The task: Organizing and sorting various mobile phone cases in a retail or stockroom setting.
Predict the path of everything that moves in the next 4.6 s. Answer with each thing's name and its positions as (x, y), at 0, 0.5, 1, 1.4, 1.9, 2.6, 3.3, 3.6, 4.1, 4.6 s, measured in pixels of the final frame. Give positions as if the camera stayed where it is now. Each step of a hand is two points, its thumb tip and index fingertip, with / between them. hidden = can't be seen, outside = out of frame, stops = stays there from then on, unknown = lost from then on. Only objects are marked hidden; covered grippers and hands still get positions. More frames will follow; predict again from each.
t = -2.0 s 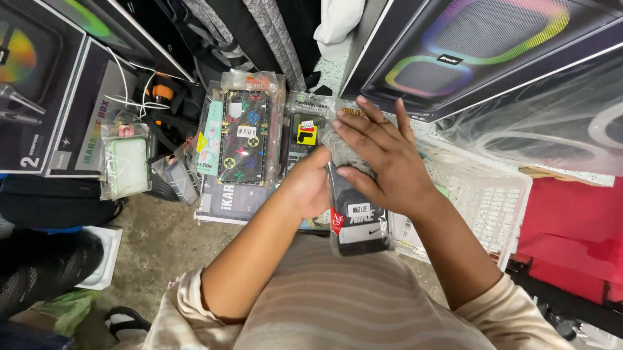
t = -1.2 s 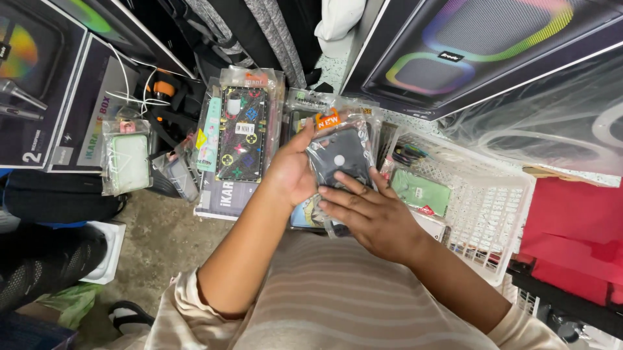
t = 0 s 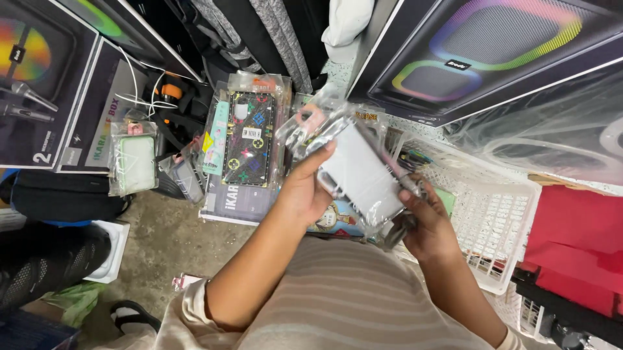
black Nike phone case in plastic bag: (352, 173) (358, 189) (354, 212) (353, 211) (354, 200) (353, 190) (363, 201) (357, 196) (346, 170) (340, 162)
gray wiping cloth: (401, 222) (398, 187) (349, 173) (353, 178) (376, 157) (407, 150) (351, 152) (334, 164) (331, 224) (312, 228)
left hand: (330, 147)/(338, 134) (362, 182)/(363, 140) (361, 199)/(366, 200) (357, 197)/(363, 181) (354, 196)/(368, 165) (344, 183)/(358, 155) (344, 144)/(368, 149) (333, 136)/(356, 133) (309, 117)/(342, 120) (295, 115)/(326, 112)
right hand: (404, 194)/(409, 180) (386, 180)/(386, 172) (358, 164)/(347, 152) (370, 167)/(352, 161) (379, 161)/(368, 162) (413, 154)/(406, 150) (366, 158)/(351, 131) (352, 172)/(330, 147) (349, 223)/(325, 203) (329, 233)/(306, 212)

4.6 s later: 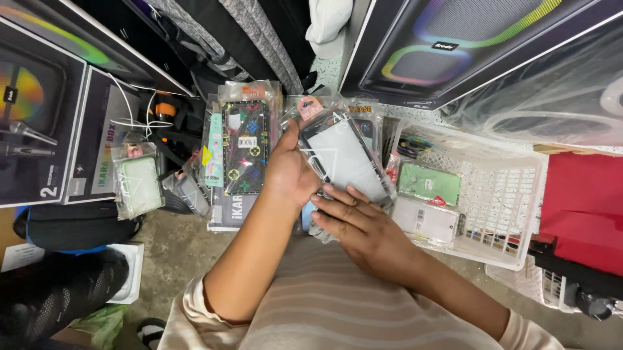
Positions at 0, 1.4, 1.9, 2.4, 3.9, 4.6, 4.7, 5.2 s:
black Nike phone case in plastic bag: (343, 162) (480, 192) (514, 230) (485, 235) (427, 227) (467, 220) (467, 220) hidden
gray wiping cloth: (323, 231) (502, 235) (569, 242) (493, 232) (433, 221) (473, 194) (462, 188) (404, 172)
left hand: (293, 121)/(322, 114) (426, 194)/(426, 180) (477, 229)/(471, 226) (467, 234)/(452, 223) (444, 223)/(438, 216) (410, 186)/(408, 172) (392, 172)/(392, 159) (363, 152)/(360, 144)
right hand: (341, 234)/(315, 217) (503, 215)/(507, 205) (562, 232)/(569, 208) (484, 224)/(476, 216) (434, 220)/(432, 216) (482, 180)/(481, 183) (472, 173)/(471, 175) (401, 159)/(405, 154)

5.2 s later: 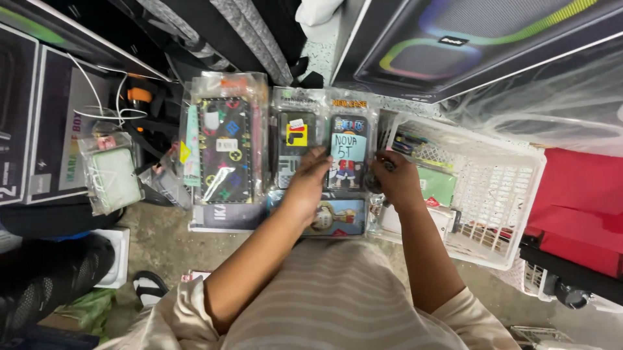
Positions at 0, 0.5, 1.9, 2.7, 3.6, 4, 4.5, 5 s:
gray wiping cloth: (376, 177) (375, 165) (306, 164) (340, 151) (397, 151) (308, 151) (300, 178) (305, 226)
cartoon Nova 5T phone case in plastic bag: (349, 148) (347, 146) (335, 206) (335, 198) (332, 191) (340, 198) (332, 195) (324, 173)
left hand: (329, 159)/(328, 148) (341, 165)/(339, 150) (348, 195)/(364, 166) (342, 200)/(357, 176) (313, 139)/(345, 144) (313, 138)/(338, 138) (301, 128)/(336, 129) (282, 113)/(327, 119)
right hand: (373, 163)/(378, 157) (362, 163)/(371, 153) (297, 174)/(291, 142) (345, 148)/(341, 125) (401, 148)/(407, 126) (315, 173)/(302, 127) (323, 203)/(301, 177) (324, 240)/(300, 222)

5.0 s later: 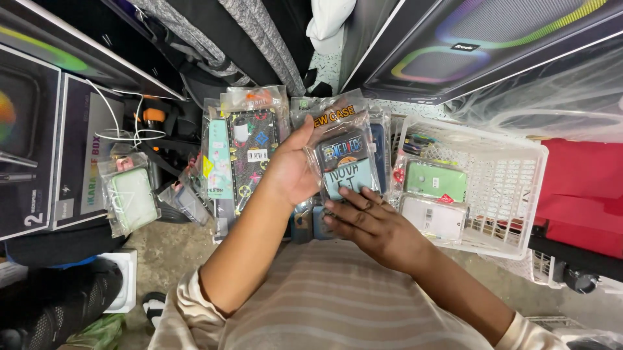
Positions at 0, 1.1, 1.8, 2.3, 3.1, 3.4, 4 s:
gray wiping cloth: (333, 222) (389, 220) (418, 211) (400, 193) (361, 155) (369, 150) (405, 145)
cartoon Nova 5T phone case in plastic bag: (349, 170) (350, 159) (356, 166) (345, 229) (356, 198) stops
left hand: (307, 115)/(347, 120) (283, 107)/(322, 113) (351, 156)/(356, 132) (368, 205)/(383, 179) (353, 199)/(358, 174) (356, 200)/(366, 170) (342, 167)/(358, 167)
right hand: (350, 234)/(328, 218) (372, 212)/(389, 218) (432, 192)/(422, 189) (328, 187)/(323, 168) (370, 145)/(369, 133) (381, 143)/(380, 131) (416, 132)/(415, 131)

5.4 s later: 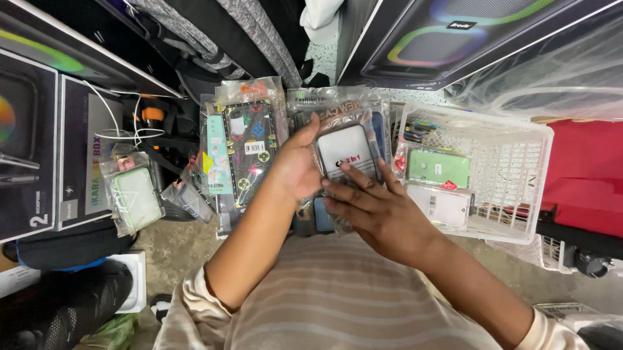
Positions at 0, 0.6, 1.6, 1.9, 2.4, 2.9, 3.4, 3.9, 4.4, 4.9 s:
gray wiping cloth: (336, 216) (347, 232) (459, 199) (487, 211) (494, 233) (481, 231) (472, 217) (477, 197) (406, 167) (390, 162)
cartoon Nova 5T phone case in plastic bag: (349, 165) (346, 157) (415, 154) (455, 170) (462, 204) (450, 208) (445, 209) stops
navy blue phone case in plastic bag: (378, 138) (378, 138) (378, 138) (378, 138) (378, 138) (378, 138) (378, 138) (378, 138) (378, 138) (365, 148)
left hand: (315, 113)/(354, 119) (304, 111)/(339, 106) (355, 140)/(340, 121) (387, 162)/(375, 138) (417, 205)/(418, 193) (406, 213)/(401, 209) (407, 218)/(402, 216) (425, 185)/(409, 164) (359, 150)/(352, 141) (360, 148)/(350, 140)
right hand: (355, 224)/(329, 202) (362, 237)/(339, 221) (462, 187)/(462, 182) (495, 187)/(493, 179) (492, 211)/(485, 208) (474, 211)/(472, 211) (466, 210)/(474, 210) (475, 192)/(474, 187) (404, 159)/(400, 153) (381, 155)/(386, 147)

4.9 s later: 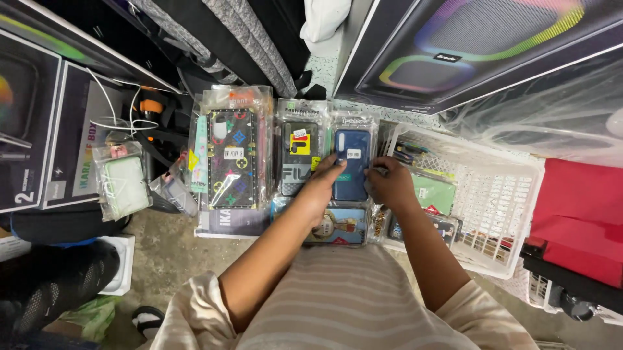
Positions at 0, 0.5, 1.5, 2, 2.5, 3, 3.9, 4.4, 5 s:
gray wiping cloth: (376, 179) (391, 173) (399, 181) (328, 193) (329, 194) (332, 192) (370, 165) (314, 155) (287, 183)
navy blue phone case in plastic bag: (351, 163) (366, 146) (348, 195) (335, 228) (331, 227) (322, 217) (324, 210) (330, 208) (320, 194)
left hand: (343, 164)/(338, 154) (343, 156)/(338, 140) (358, 181)/(364, 162) (353, 204)/(364, 183) (345, 211)/(355, 195) (335, 213)/(348, 189) (318, 183)/(332, 176) (299, 144)/(333, 153) (279, 131)/(319, 138)
right hand: (367, 172)/(374, 164) (386, 158)/(391, 150) (404, 165)/(406, 166) (324, 191)/(319, 177) (328, 189)/(327, 179) (331, 177)/(330, 172) (371, 154)/(371, 144) (312, 169)/(310, 126) (317, 216)/(288, 198)

